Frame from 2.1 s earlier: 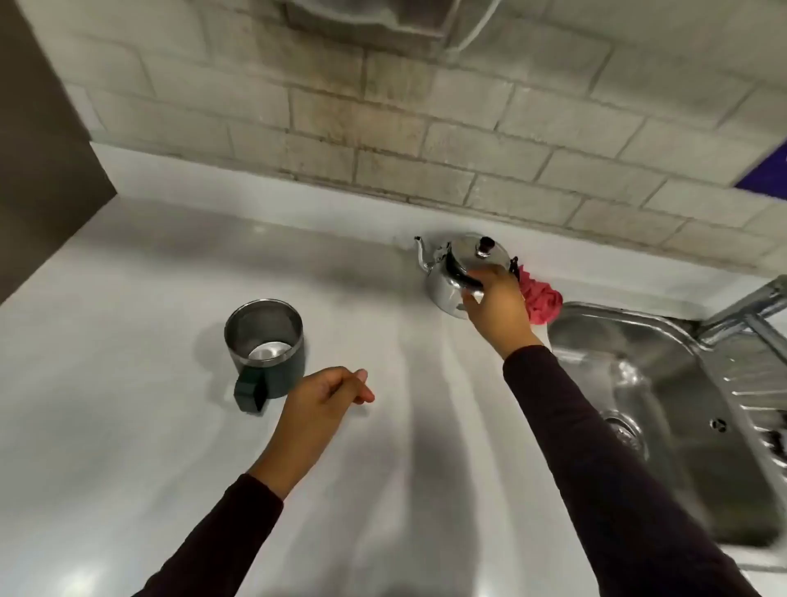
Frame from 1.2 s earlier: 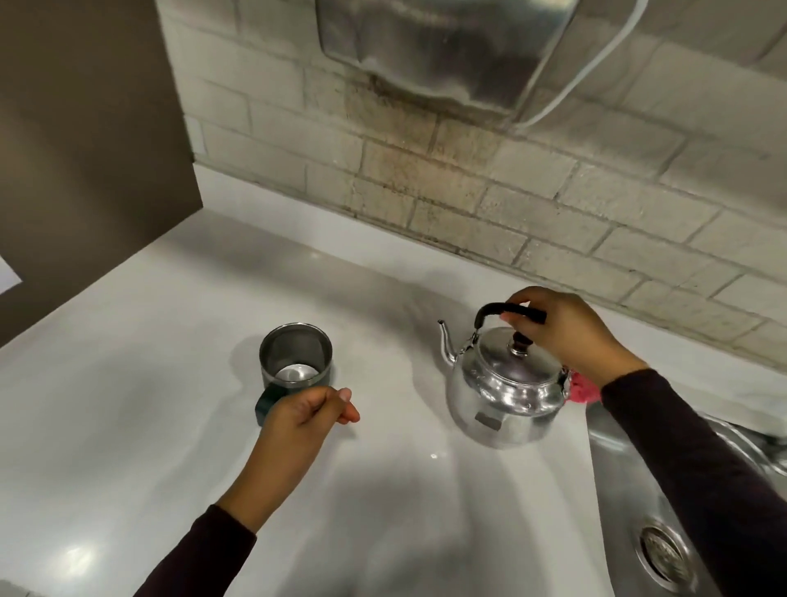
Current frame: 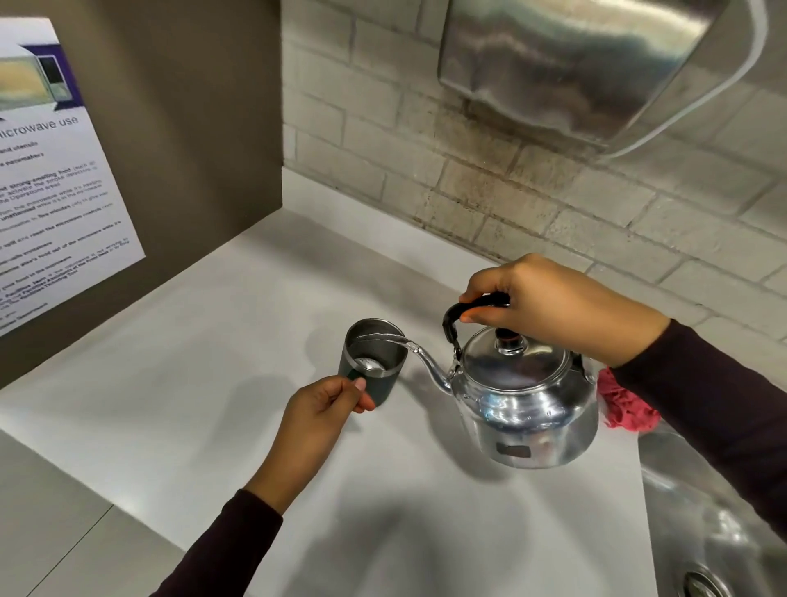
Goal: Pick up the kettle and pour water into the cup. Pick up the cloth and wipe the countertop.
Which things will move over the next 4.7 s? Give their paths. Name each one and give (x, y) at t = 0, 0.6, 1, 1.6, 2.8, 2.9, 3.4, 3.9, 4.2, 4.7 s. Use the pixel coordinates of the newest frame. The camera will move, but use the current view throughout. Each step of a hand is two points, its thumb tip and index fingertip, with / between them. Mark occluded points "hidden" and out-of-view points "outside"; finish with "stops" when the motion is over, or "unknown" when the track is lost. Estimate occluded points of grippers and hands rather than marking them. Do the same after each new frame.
silver kettle with black handle: (523, 396) (526, 393) (537, 388) (538, 390) (540, 398) (537, 409) (547, 432) (574, 364) stops
red cloth: (627, 402) (627, 402) (627, 402) (627, 402) (627, 402) (627, 402) (627, 402) (627, 402) (627, 402) (642, 386)
left hand: (358, 379)/(370, 406) (361, 373)/(372, 401) (361, 375)/(373, 401) (362, 374)/(373, 402) (367, 376)/(379, 404) (371, 379)/(382, 406) (435, 389)/(444, 416) (470, 387)/(479, 412) (474, 386)/(485, 410) (485, 404)/(497, 430)
right hand: (460, 315)/(461, 308) (451, 313)/(454, 308) (451, 308)/(457, 300) (445, 308)/(452, 302) (458, 309)/(467, 301) (475, 311)/(488, 303) (574, 344)/(599, 365) (595, 321)/(602, 324) (591, 327)/(598, 325) (641, 381)/(635, 363)

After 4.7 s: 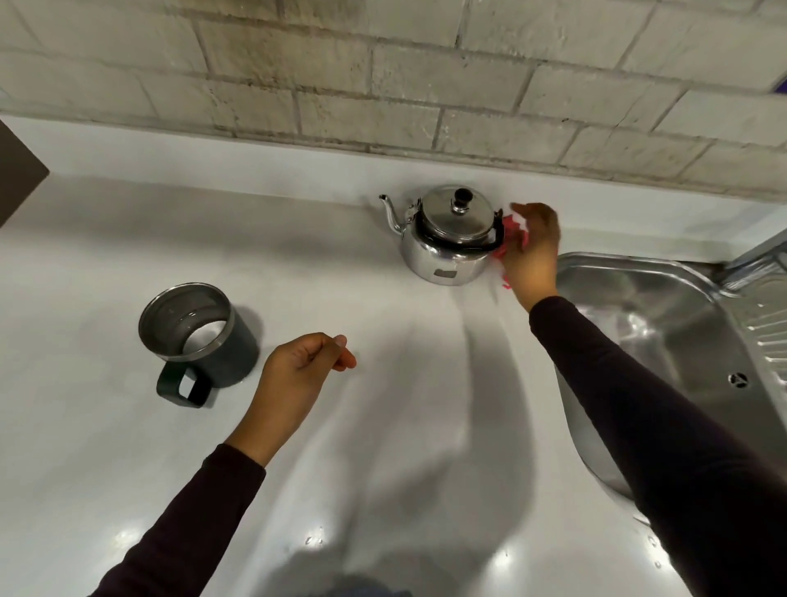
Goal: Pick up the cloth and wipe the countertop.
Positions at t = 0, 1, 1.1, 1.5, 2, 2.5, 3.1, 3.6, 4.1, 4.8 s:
red cloth: (512, 243) (345, 385) (320, 393) (323, 385) (260, 351) (288, 337) (163, 411) (251, 447) (265, 447) (447, 411)
dark green steel mug: (199, 336) (199, 336) (199, 336) (196, 338) (154, 332) (101, 347) (60, 360) (172, 343) (203, 335) (204, 337)
left hand: (340, 336)/(356, 360) (233, 377)/(254, 404) (200, 376)/(222, 405) (183, 367)/(197, 385) (145, 357)/(142, 392) (82, 380)/(97, 410) (35, 401)/(46, 441) (160, 373)/(154, 413) (198, 363)/(200, 394) (331, 378)/(330, 409)
right hand: (516, 234)/(509, 215) (348, 396)/(338, 388) (335, 391)/(324, 369) (291, 403)/(329, 335) (281, 339)/(283, 302) (294, 349)/(300, 300) (209, 380)/(184, 385) (287, 441)/(257, 418) (299, 448)/(273, 421) (466, 408)/(448, 378)

